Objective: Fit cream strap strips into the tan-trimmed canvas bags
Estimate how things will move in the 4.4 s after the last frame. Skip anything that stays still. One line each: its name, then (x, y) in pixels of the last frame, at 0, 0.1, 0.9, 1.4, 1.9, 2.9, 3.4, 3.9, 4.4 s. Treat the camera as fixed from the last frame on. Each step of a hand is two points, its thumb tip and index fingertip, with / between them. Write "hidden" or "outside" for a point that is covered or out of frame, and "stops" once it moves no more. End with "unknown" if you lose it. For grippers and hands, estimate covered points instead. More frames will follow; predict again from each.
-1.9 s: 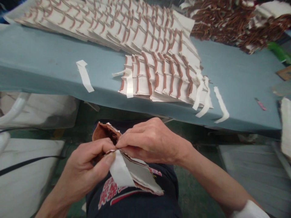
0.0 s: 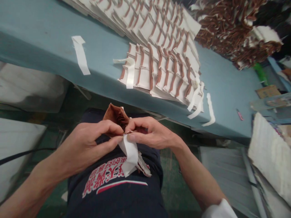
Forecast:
cream canvas bag with tan lining: (125, 138) (125, 138) (122, 142) (125, 142) (127, 145) (128, 141) (123, 144) (123, 146) (132, 142)
left hand: (121, 138)/(122, 140) (121, 139)/(125, 141) (115, 142)/(118, 148) (117, 136)/(118, 144) (119, 137)/(118, 143) unknown
right hand: (122, 144)/(128, 140) (124, 144)/(129, 140) (118, 150)/(126, 143) (120, 141)/(128, 139) (127, 144)/(130, 142) (128, 136)/(129, 138) (134, 145)/(132, 145) (130, 146)/(128, 146) (136, 145)/(137, 145)

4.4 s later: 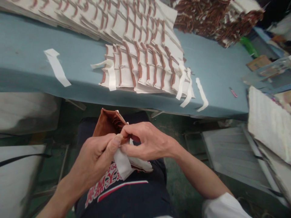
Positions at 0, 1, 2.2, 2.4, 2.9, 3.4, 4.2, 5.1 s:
cream canvas bag with tan lining: (119, 144) (115, 150) (110, 164) (119, 167) (110, 166) (98, 170) (96, 166) (90, 170)
left hand: (121, 138)/(115, 157) (116, 155)/(108, 170) (58, 145)/(75, 143) (91, 141)/(103, 139) (103, 136)/(111, 145) (100, 144)/(98, 151) (94, 138)/(98, 145) (95, 139)/(99, 149)
right hand: (123, 146)/(125, 146) (103, 158)/(126, 152) (117, 146)/(126, 145) (115, 145)/(130, 141) (115, 133)/(126, 135) (109, 138)/(115, 138) (103, 137)/(108, 136) (105, 135)/(107, 141)

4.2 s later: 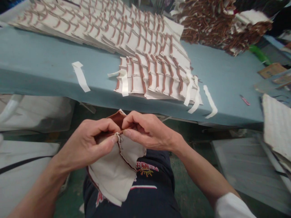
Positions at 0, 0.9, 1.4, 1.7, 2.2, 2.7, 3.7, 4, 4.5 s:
cream canvas bag with tan lining: (116, 159) (110, 162) (111, 163) (111, 162) (111, 162) (109, 162) (116, 156) (119, 151) (123, 140)
left hand: (114, 134)/(116, 142) (115, 136)/(117, 145) (114, 143)/(109, 152) (111, 140)/(111, 147) (112, 139)/(111, 150) (110, 138)/(112, 146) (111, 140)/(115, 146) (117, 133)/(120, 136) (121, 124)/(124, 127)
right hand: (123, 134)/(126, 133) (123, 133)/(123, 139) (118, 143)/(122, 145) (122, 137)/(122, 141) (123, 139)/(122, 142) (118, 140)/(120, 138) (123, 141)/(124, 141) (129, 136)/(134, 137) (130, 130)/(134, 131)

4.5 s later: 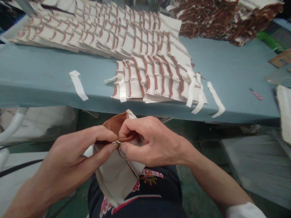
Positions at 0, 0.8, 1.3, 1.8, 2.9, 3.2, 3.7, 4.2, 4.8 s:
cream canvas bag with tan lining: (118, 159) (112, 165) (110, 168) (111, 166) (111, 167) (111, 170) (109, 175) (109, 174) (108, 169)
left hand: (116, 140)/(119, 143) (111, 150)/(116, 157) (110, 146)/(116, 154) (110, 147)/(118, 150) (117, 147)/(116, 154) (116, 152)/(113, 162) (112, 161)/(112, 171) (108, 156)/(109, 167) (108, 142)/(112, 148)
right hand: (126, 146)/(129, 147) (117, 154)/(123, 152) (116, 154)/(120, 154) (115, 145)/(117, 150) (122, 141)/(123, 148) (123, 142)/(124, 147) (121, 160)/(121, 162) (120, 156)/(122, 163) (119, 145)/(115, 139)

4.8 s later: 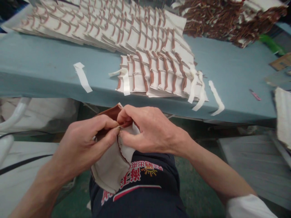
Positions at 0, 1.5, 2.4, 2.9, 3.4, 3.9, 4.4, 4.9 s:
cream canvas bag with tan lining: (114, 151) (114, 149) (117, 150) (130, 144) (139, 128) (137, 138) (132, 146) (127, 149)
right hand: (124, 130)/(120, 125) (122, 134)/(124, 139) (124, 145)/(140, 137) (128, 143)/(142, 134) (139, 124)/(141, 122) (132, 129)/(132, 123) (120, 145)/(134, 129) (114, 139)/(130, 132)

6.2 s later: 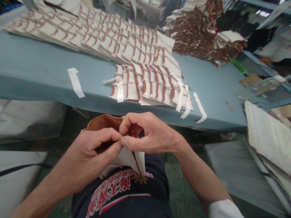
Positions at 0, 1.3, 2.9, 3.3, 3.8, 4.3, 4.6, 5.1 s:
cream canvas bag with tan lining: (119, 148) (121, 149) (113, 149) (124, 155) (120, 156) (117, 158) (119, 157) (120, 153)
left hand: (121, 141)/(123, 152) (113, 141)/(118, 151) (105, 133)/(109, 143) (102, 136)/(110, 141) (98, 144)/(114, 145) (98, 143)/(105, 150) (105, 143)/(105, 147) (105, 155)/(96, 176)
right hand: (121, 143)/(125, 139) (127, 140)/(124, 143) (120, 139)/(122, 143) (120, 140)/(121, 142) (113, 150)/(118, 148) (119, 151)/(118, 150) (122, 146)/(121, 146) (123, 152)/(130, 142)

